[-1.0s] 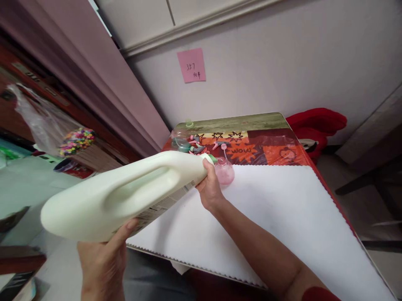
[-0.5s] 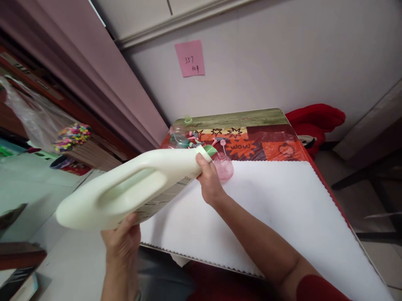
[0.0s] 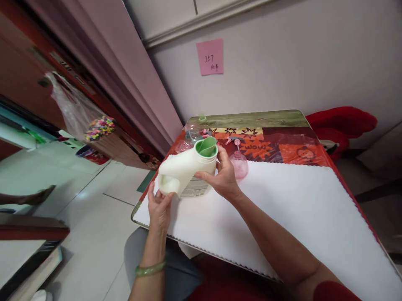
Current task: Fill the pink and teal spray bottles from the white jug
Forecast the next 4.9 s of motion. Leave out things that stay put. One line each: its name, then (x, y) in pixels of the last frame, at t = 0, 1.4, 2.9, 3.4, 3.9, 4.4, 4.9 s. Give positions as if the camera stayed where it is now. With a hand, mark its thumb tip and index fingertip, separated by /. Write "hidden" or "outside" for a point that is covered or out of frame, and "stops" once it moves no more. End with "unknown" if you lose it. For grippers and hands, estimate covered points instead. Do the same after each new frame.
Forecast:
white detergent jug with green spout: (187, 173) (161, 169) stops
pink translucent spray bottle: (239, 166) (239, 166) (239, 166) (237, 165) (237, 165) (236, 162) (227, 171)
grey and pink spray head with tube: (233, 141) (233, 141) (244, 131) (284, 117) (263, 123) (252, 127) (241, 128)
left hand: (174, 194)/(156, 181) (168, 191)/(141, 181) (248, 146)/(242, 159) (239, 177)/(225, 158) (246, 178)/(232, 160) (242, 178)/(225, 159) (206, 170)/(238, 176)
right hand: (193, 175)/(209, 146) (240, 151)/(237, 157) (242, 133)/(238, 137) (270, 121)/(272, 115) (252, 130)/(252, 128) (249, 130)/(244, 134) (241, 133)/(231, 139)

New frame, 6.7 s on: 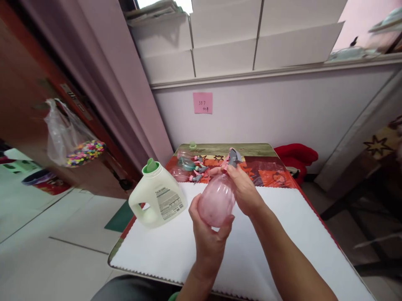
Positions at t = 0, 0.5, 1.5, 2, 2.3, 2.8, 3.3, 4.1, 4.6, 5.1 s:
pink translucent spray bottle: (217, 199) (198, 203) (185, 178) (197, 181) (212, 190) (268, 170) (271, 170) (276, 169) stops
grey and pink spray head with tube: (233, 158) (230, 154) (217, 134) (216, 147) (223, 162) (274, 155) (279, 154) (285, 153) stops
pink translucent spray bottle: (180, 175) (180, 175) (180, 175) (180, 175) (180, 175) (180, 175) (180, 175) (180, 175) (190, 175) (206, 190)
grey and pink spray head with tube: (197, 177) (197, 177) (197, 177) (197, 177) (197, 177) (197, 177) (197, 177) (194, 179) (209, 173) (228, 176)
left hand: (230, 212)/(200, 196) (205, 221)/(170, 188) unknown
right hand: (229, 164)/(221, 170) (219, 160)/(215, 166) (201, 147)/(200, 153) (202, 161)/(202, 159) (208, 203)/(218, 182) (263, 178)/(273, 167) unknown

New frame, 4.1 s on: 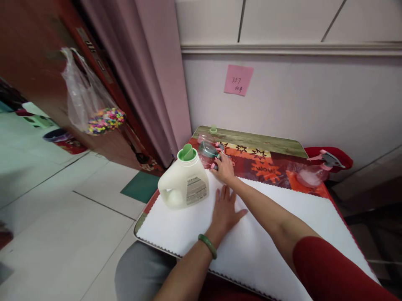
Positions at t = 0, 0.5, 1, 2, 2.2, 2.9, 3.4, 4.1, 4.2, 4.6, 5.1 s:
pink translucent spray bottle: (205, 162) (220, 164) (254, 191) (281, 223) (289, 212) (269, 252) (239, 197) (250, 184) (251, 185) (250, 186) (256, 192)
grey and pink spray head with tube: (215, 166) (239, 165) (279, 177) (318, 169) (317, 169) (318, 181) (308, 196) (301, 206) stops
left hand: (247, 211)/(237, 190) (246, 212)/(235, 189) (251, 199)/(244, 174) (247, 190)/(286, 218) (257, 197)/(253, 186) (259, 220)/(293, 250) (246, 205)/(237, 185) (256, 196)/(246, 173) (257, 198)/(244, 172) (232, 214)/(213, 192) (173, 192)/(162, 185)
right hand: (212, 169)/(214, 163) (235, 165)/(236, 163) (284, 167)/(282, 167) (327, 174)/(313, 198) (306, 167)/(297, 184) (355, 186)/(322, 209) unknown

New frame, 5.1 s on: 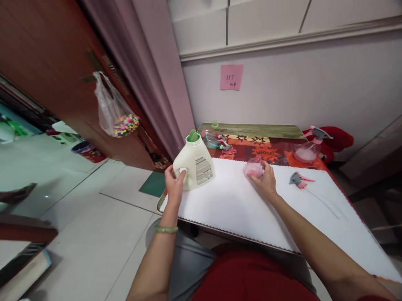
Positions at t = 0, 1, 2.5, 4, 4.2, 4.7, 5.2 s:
white detergent jug with green spout: (193, 164) (209, 182) (212, 169) (214, 159) stops
left hand: (184, 170)/(175, 167) (197, 180)/(192, 179) (207, 184)/(193, 171) (211, 172)/(198, 157) stops
right hand: (249, 174)/(263, 161) (221, 195)/(218, 176) (249, 162)/(241, 153) (251, 156)/(242, 151) stops

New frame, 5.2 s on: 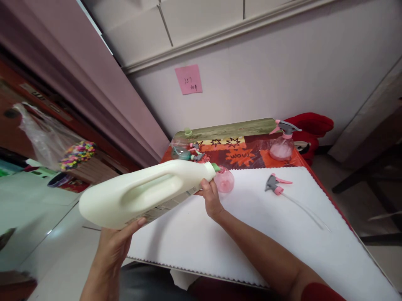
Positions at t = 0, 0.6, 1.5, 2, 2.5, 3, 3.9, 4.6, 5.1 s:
white detergent jug with green spout: (148, 194) (146, 195) (143, 195) (143, 195) (142, 195) (142, 196) (139, 197) (138, 199) (136, 199)
left hand: (145, 214)/(133, 192) (145, 215)/(132, 192) (143, 216)/(128, 192) (144, 216)/(130, 192) (143, 218)/(128, 191) (143, 218)/(125, 190) (141, 220)/(124, 193) (140, 221)/(124, 195) (140, 222)/(125, 197)

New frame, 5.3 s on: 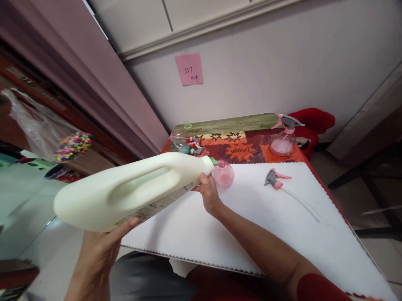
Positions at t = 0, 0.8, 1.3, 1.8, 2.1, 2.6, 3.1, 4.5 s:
left hand: (139, 214)/(123, 188) (137, 215)/(119, 188) (137, 216)/(119, 188) (136, 216)/(119, 188) (136, 216)/(118, 189) (136, 217)/(118, 190) (135, 218)/(114, 189) (134, 217)/(114, 189)

